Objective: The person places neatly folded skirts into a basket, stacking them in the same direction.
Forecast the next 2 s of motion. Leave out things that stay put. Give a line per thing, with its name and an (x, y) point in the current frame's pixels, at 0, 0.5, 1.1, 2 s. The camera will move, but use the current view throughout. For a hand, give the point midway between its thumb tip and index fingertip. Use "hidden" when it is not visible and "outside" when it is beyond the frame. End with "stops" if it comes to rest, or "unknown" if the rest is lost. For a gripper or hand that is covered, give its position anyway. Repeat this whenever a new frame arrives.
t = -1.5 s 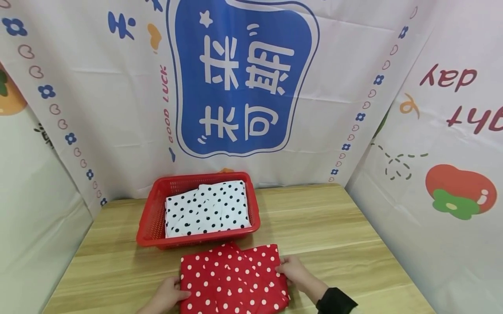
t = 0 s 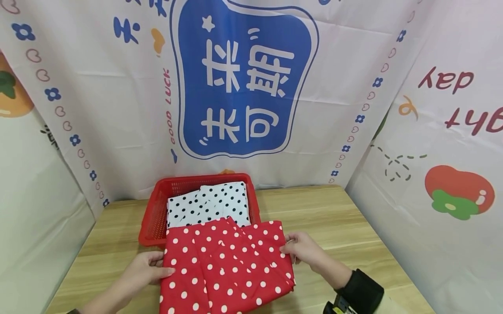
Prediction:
red polka-dot folded skirt: (226, 265) (215, 250) (209, 232) hidden
left hand: (167, 261) (161, 239) (158, 225) unknown
right hand: (272, 246) (258, 229) (250, 216) unknown

